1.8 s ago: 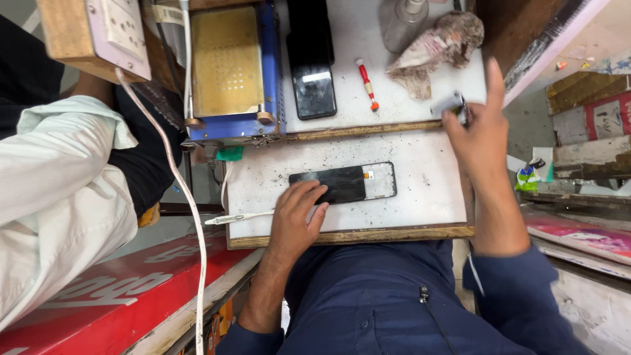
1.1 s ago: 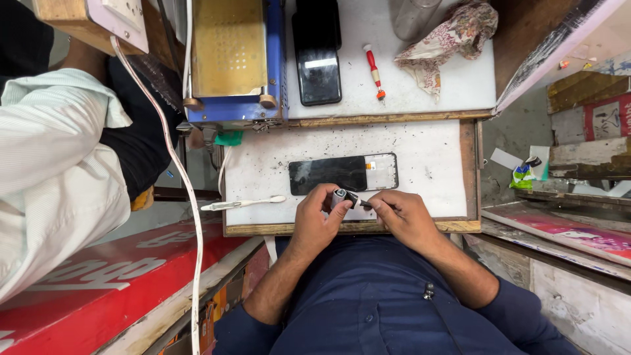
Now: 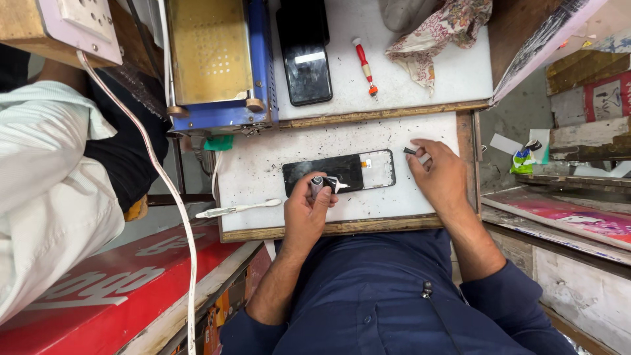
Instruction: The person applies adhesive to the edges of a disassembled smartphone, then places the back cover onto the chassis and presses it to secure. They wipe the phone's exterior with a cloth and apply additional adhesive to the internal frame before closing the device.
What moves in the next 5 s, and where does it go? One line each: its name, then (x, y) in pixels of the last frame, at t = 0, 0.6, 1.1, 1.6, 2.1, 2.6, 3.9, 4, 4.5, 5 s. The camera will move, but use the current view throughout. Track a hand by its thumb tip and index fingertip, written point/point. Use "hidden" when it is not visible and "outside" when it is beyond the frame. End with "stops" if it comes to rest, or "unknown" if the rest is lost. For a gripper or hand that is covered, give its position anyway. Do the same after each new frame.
glue tube: (326, 184) (345, 197) (359, 208) (363, 215) (364, 216) (370, 218) (363, 210) (363, 206) (360, 180) (359, 179)
left hand: (327, 190)/(325, 176) (346, 202)/(344, 186) (357, 209)/(353, 195) (363, 207)/(359, 198) (362, 206)/(359, 203) (364, 208)/(362, 202) (361, 211)/(362, 191) (360, 207)/(361, 193) (360, 184)/(359, 173) (363, 186)/(357, 176)
right hand: (409, 158)/(415, 143) (364, 199)/(364, 194) (365, 207)/(363, 191) (366, 203)/(370, 202) (363, 208)/(373, 206) (372, 201)/(371, 213) (366, 211)/(364, 198) (374, 205)/(371, 192) (411, 192)/(408, 183) (410, 192)/(406, 183)

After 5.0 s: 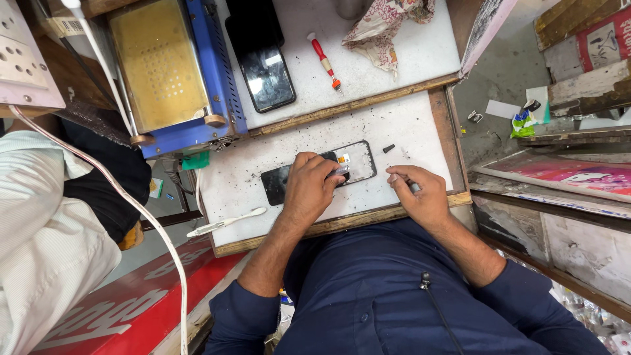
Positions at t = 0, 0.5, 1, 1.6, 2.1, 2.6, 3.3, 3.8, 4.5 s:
glue tube: (340, 173) (341, 172) (342, 172) (349, 172) (354, 171) (361, 170) (368, 167) stops
left hand: (345, 179)/(338, 170) (345, 179)/(338, 171) (348, 178)/(340, 169) (353, 177)/(346, 169) (358, 177)/(351, 167) (364, 176)/(356, 167) (370, 174)/(364, 164) stops
right hand: (394, 177)/(390, 169) (394, 178)/(390, 170) (394, 178)/(389, 171) (394, 180)/(390, 172) (396, 185)/(396, 189) (387, 205)/(414, 218) stops

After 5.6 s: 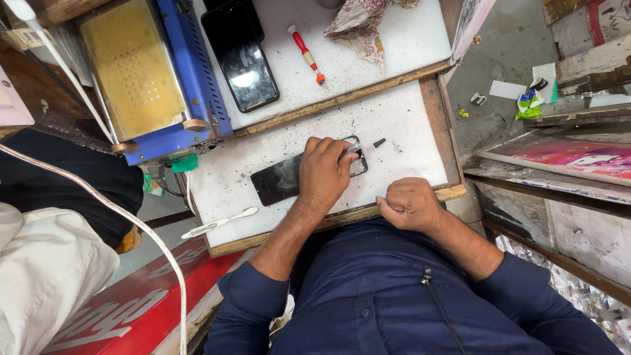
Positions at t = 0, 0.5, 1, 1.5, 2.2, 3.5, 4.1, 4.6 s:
glue tube: (352, 149) (349, 145) (347, 143) (346, 139) (349, 144) (343, 137) stops
left hand: (357, 155)/(348, 150) (354, 151)/(346, 145) (353, 147)/(345, 143) (351, 142)/(343, 139) (354, 151)/(346, 145) (349, 143)/(342, 137) stops

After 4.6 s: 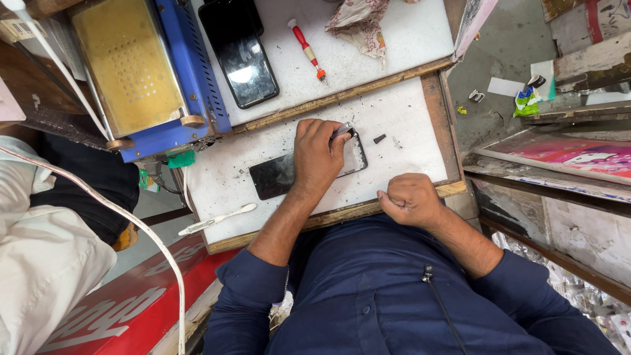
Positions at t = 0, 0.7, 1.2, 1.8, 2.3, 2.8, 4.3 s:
glue tube: (342, 131) (339, 129) (334, 131) (335, 132) (329, 135) (322, 138) (227, 201)
left hand: (349, 135)/(341, 130) (346, 132)/(338, 130) (341, 134)/(333, 131) (342, 136)/(334, 132) (336, 138)/(328, 137) (327, 141)/(319, 140) (225, 210)/(233, 198)
right hand: (380, 192)/(406, 204) (380, 192)/(405, 205) (380, 192)/(406, 204) (381, 191)/(406, 204) (381, 191)/(407, 205) (382, 191)/(407, 205) (292, 196)/(262, 162)

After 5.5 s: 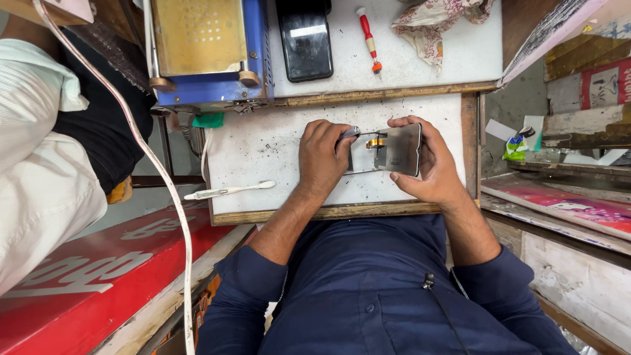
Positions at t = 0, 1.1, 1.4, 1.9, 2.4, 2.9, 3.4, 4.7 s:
glue tube: (349, 133) (348, 135) (349, 135) (345, 136) (334, 137) (315, 140) (297, 142) (300, 149)
left hand: (353, 138)/(348, 132) (352, 140)/(347, 134) (352, 140)/(348, 133) (349, 140)/(345, 136) (340, 140)/(333, 137) (321, 143)/(314, 142) (304, 146)/(296, 145) (300, 154)/(297, 144)

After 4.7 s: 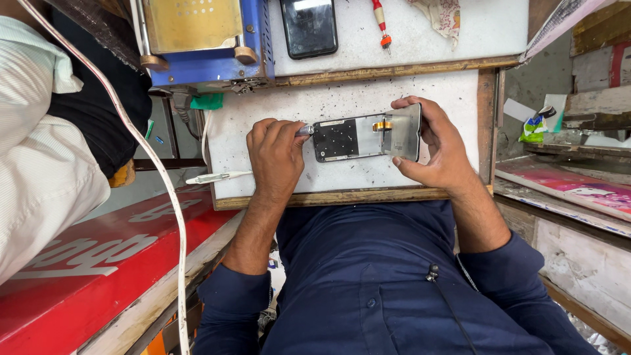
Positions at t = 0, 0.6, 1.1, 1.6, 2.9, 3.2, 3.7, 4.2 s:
glue tube: (305, 130) (305, 129) (306, 126) (309, 124) (302, 123) (290, 134) (321, 148) (357, 142)
left hand: (304, 135)/(301, 125) (304, 134)/(301, 123) (306, 131)/(302, 120) (308, 129)/(304, 117) (302, 127)/(296, 117) (292, 138)/(288, 130) (324, 152)/(319, 143) (359, 149)/(355, 136)
right hand: (396, 161)/(409, 98) (397, 160)/(407, 100) (395, 161)/(406, 99) (395, 161)/(405, 100) (390, 159)/(407, 98) (389, 158)/(403, 101) (389, 160)/(398, 107) (394, 160)/(398, 105)

